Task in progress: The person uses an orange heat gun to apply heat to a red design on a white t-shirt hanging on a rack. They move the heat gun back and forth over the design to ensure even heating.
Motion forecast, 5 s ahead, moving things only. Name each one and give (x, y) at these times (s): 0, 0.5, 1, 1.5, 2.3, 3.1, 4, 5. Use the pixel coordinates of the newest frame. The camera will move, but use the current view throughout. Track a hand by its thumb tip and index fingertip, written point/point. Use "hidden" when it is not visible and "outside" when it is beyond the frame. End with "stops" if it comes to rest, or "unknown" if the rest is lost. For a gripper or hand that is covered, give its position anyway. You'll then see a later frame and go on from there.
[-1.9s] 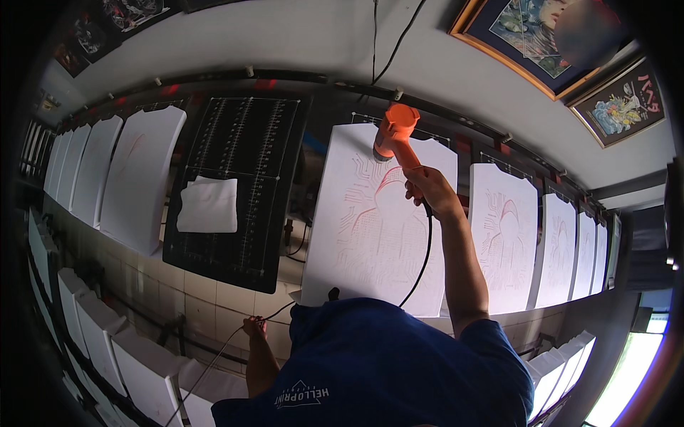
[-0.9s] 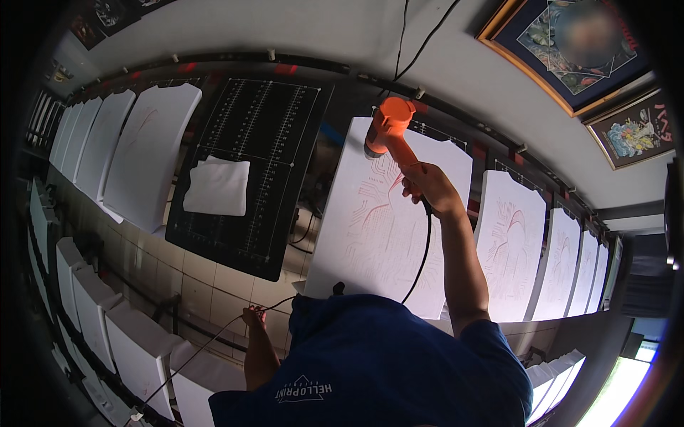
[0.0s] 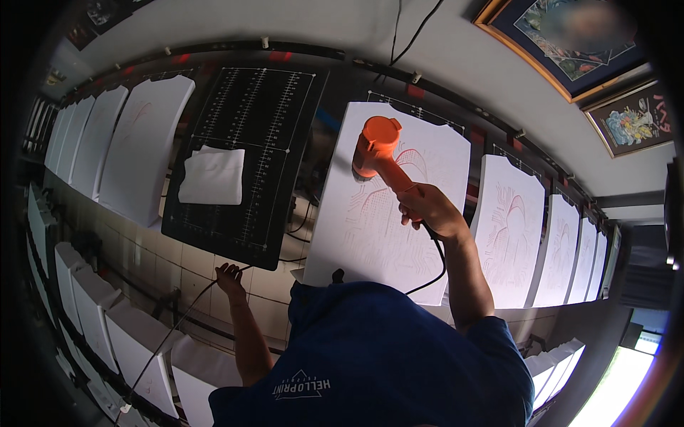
orange heat gun: (379, 152) (441, 131) (406, 154) (378, 178) (415, 191) (359, 232) (390, 252) (563, 230)
black power cord: (222, 278) (205, 270) (212, 265) (227, 268) (230, 263) (230, 262) (227, 260) (312, 337)
left hand: (216, 267)/(227, 262) (199, 257)/(213, 249) (207, 250)/(216, 241) (222, 252)/(229, 242) (223, 253)/(234, 245) (222, 252)/(233, 241) (220, 251)/(232, 248) (300, 335)/(311, 331)
right hand: (402, 194)/(401, 202) (446, 168)/(442, 179) (420, 197)/(417, 207) (396, 225)/(395, 232) (428, 237)/(426, 243) (389, 275)/(389, 275) (408, 293)/(405, 296) (568, 259)/(558, 261)

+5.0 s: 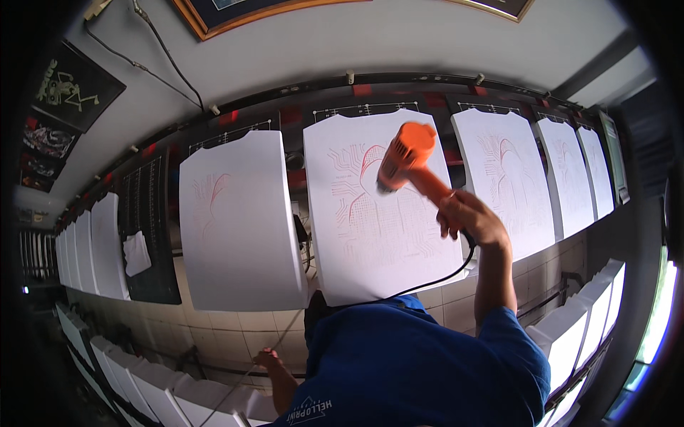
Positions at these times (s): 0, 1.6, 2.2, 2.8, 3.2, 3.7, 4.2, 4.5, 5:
orange heat gun: (408, 158) (371, 125) (349, 115) (338, 125) (322, 126) (351, 143) (353, 152) (330, 162) (363, 172)
black power cord: (264, 358) (236, 322) stops
left hand: (253, 358)/(261, 352) (225, 313)/(232, 304) stops
right hand: (439, 198)/(435, 206) (397, 155)/(402, 166) (378, 141)/(382, 154) (366, 149)/(371, 160) (350, 148)/(356, 160) (383, 171)/(388, 180) (386, 181)/(389, 192) (361, 194)/(364, 202) (393, 209)/(396, 217)

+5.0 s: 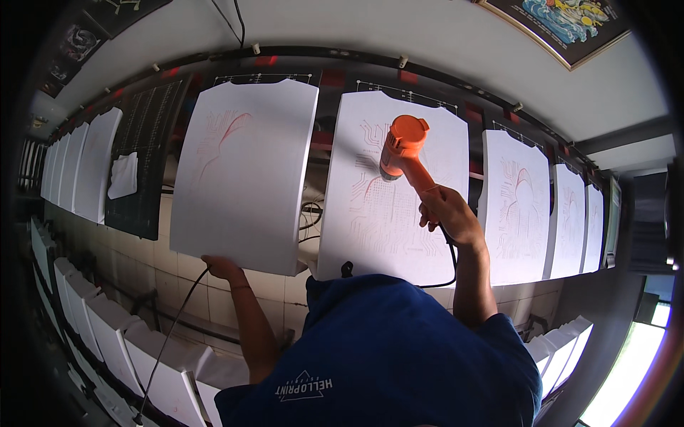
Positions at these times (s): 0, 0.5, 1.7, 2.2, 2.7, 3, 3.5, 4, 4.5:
orange heat gun: (405, 149) (375, 172) (364, 223) (398, 227) (404, 188) (422, 238) (547, 261) (591, 189) (562, 161)
black power cord: (207, 269) (208, 267) (207, 266) (206, 265) (199, 263) (197, 267) (328, 338) (339, 319) (317, 344)
left hand: (202, 255)/(214, 251) (202, 255)/(213, 252) (202, 254)/(214, 250) (200, 252)/(214, 249) (206, 246)/(205, 249) (203, 245)/(207, 243) (315, 332)/(322, 329) (326, 318)/(335, 311) (295, 353)/(299, 343)
right hand: (424, 194)/(422, 203) (405, 215)/(403, 223) (397, 267)/(396, 271) (421, 274)/(418, 277) (408, 248)/(407, 242) (438, 292)/(429, 283) (547, 297)/(538, 291) (594, 217)/(585, 218) (567, 182)/(559, 184)

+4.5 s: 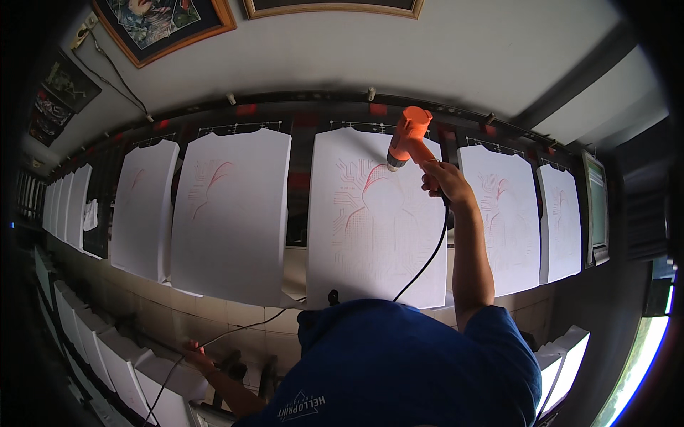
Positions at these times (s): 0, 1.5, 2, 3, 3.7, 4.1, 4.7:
orange heat gun: (411, 137) (381, 150) (372, 135) (347, 132) (347, 156) (352, 162) (353, 177)
black power cord: (201, 346) (308, 391) (331, 344) (220, 323) (207, 302) stops
right hand: (426, 164)/(421, 171) (408, 178)/(406, 188) (392, 158)/(392, 169) (368, 160)/(370, 170) (375, 183)/(379, 192) (378, 193)/(381, 202) (381, 215)/(384, 221)

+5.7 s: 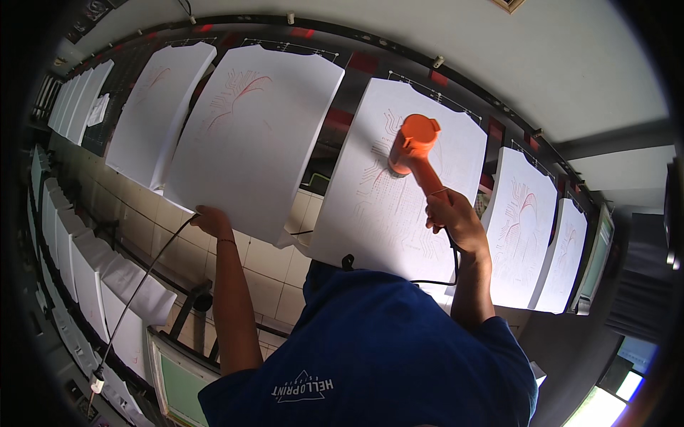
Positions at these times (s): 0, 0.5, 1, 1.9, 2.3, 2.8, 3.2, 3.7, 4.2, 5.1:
orange heat gun: (416, 151) (399, 169) (379, 173) (387, 217) (418, 196) (389, 187) (505, 244) (554, 287) (580, 209) (564, 203)
black power cord: (197, 216) (196, 214) (197, 215) (196, 216) (187, 221) (190, 222) (247, 272) (316, 319) (286, 316) (246, 335)
left hand: (197, 205)/(201, 216) (198, 205)/(201, 216) (198, 205)/(200, 216) (198, 204)/(199, 216) (196, 203)/(196, 217) (218, 189)/(214, 196) (284, 212)/(274, 215) (293, 291)/(295, 294) (268, 315)/(278, 315) (223, 355)/(220, 340)
right hand: (431, 199)/(428, 204) (423, 219)/(421, 226) (399, 225)/(397, 230) (409, 269)/(403, 270) (423, 251)/(412, 250) (392, 244)/(383, 238) (488, 291)/(480, 269) (540, 315)/(544, 296) (579, 224)/(572, 220) (566, 219)/(559, 216)

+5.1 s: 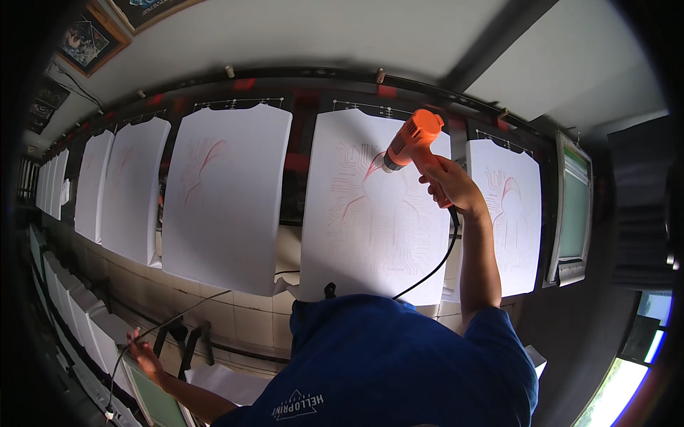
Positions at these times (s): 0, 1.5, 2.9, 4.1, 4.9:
orange heat gun: (416, 143) (393, 124) (353, 137) (357, 151) (383, 171)
black power cord: (144, 334) (411, 273) (244, 338) (214, 321) (221, 325)
left hand: (127, 345)/(127, 335) outside outside outside outside
right hand: (425, 166)/(422, 166) (401, 147)/(394, 146) (365, 157)/(364, 162) (369, 181)/(368, 181) (392, 203)/(393, 198)

